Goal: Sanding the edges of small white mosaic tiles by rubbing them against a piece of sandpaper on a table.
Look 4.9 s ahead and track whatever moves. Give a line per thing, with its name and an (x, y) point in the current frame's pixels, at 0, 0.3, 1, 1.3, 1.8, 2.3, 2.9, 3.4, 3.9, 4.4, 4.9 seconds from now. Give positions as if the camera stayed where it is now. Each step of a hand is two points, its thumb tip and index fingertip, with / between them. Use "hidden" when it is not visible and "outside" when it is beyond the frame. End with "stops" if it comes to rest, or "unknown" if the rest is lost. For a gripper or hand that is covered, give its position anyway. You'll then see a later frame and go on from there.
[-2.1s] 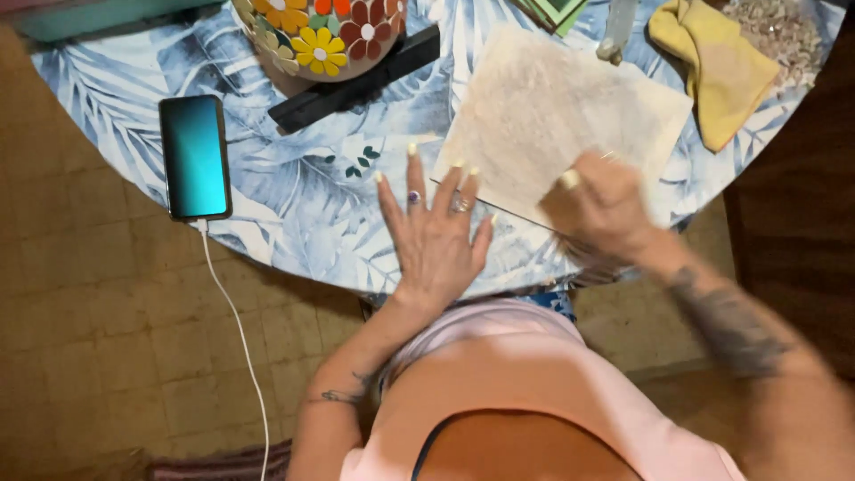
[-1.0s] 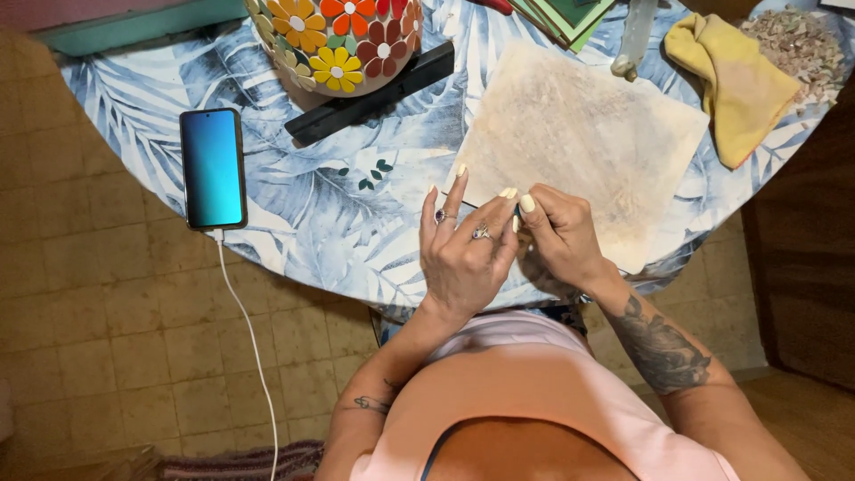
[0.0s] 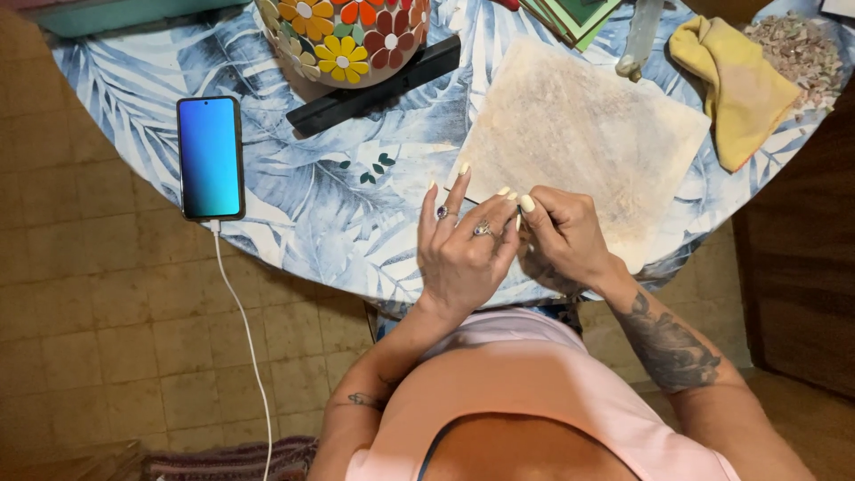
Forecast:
small dark green mosaic tile: (518, 210) hidden hidden hidden (511, 200) (503, 197) (516, 208) (519, 211) (517, 204) (514, 206) hidden
left hand: (513, 220)/(514, 205) (490, 239)/(462, 204) (492, 243)/(460, 200) (486, 220)/(463, 197) (510, 208)/(504, 196) (498, 207)/(498, 195) (512, 219)/(510, 206) (508, 220)/(512, 208) (507, 217)/(503, 194) (507, 217)/(507, 204) (493, 227)/(486, 209)
right hand: (527, 199)/(538, 231) (489, 184)/(504, 188) (468, 183)/(480, 180) (488, 175)/(498, 192) (530, 186)/(515, 209) (624, 155)/(603, 237) (597, 188)/(591, 199) (536, 206)/(533, 227) (523, 200)/(525, 232) (522, 203)/(521, 232) (516, 199)/(524, 221)

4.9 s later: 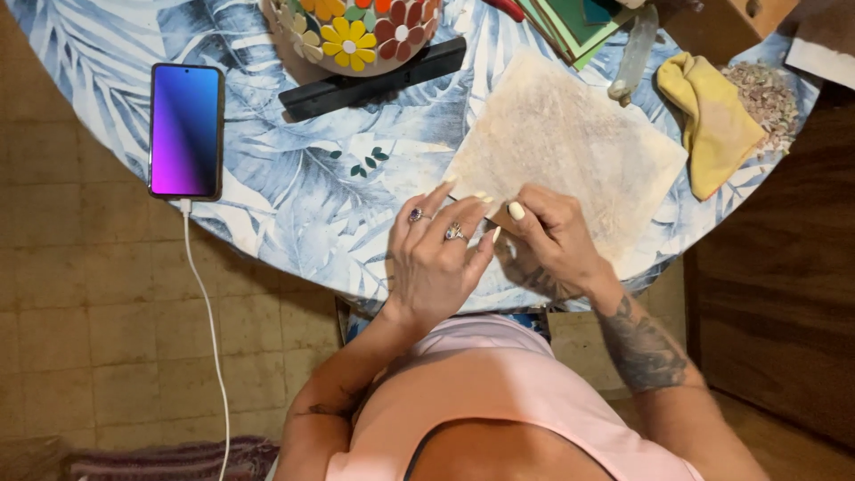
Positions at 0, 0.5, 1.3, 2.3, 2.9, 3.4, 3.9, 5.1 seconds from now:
left hand: (492, 232)/(487, 213) (478, 245)/(458, 201) (499, 240)/(479, 202) (513, 231)/(507, 207) (490, 253)/(462, 203) (488, 250)/(462, 202) stops
right hand: (515, 207)/(519, 229) (479, 204)/(487, 202) (565, 228)/(569, 217) (517, 206)/(527, 228) (505, 222)/(518, 222) (513, 228)/(526, 227) (514, 226)/(529, 229) (484, 209)/(494, 210)

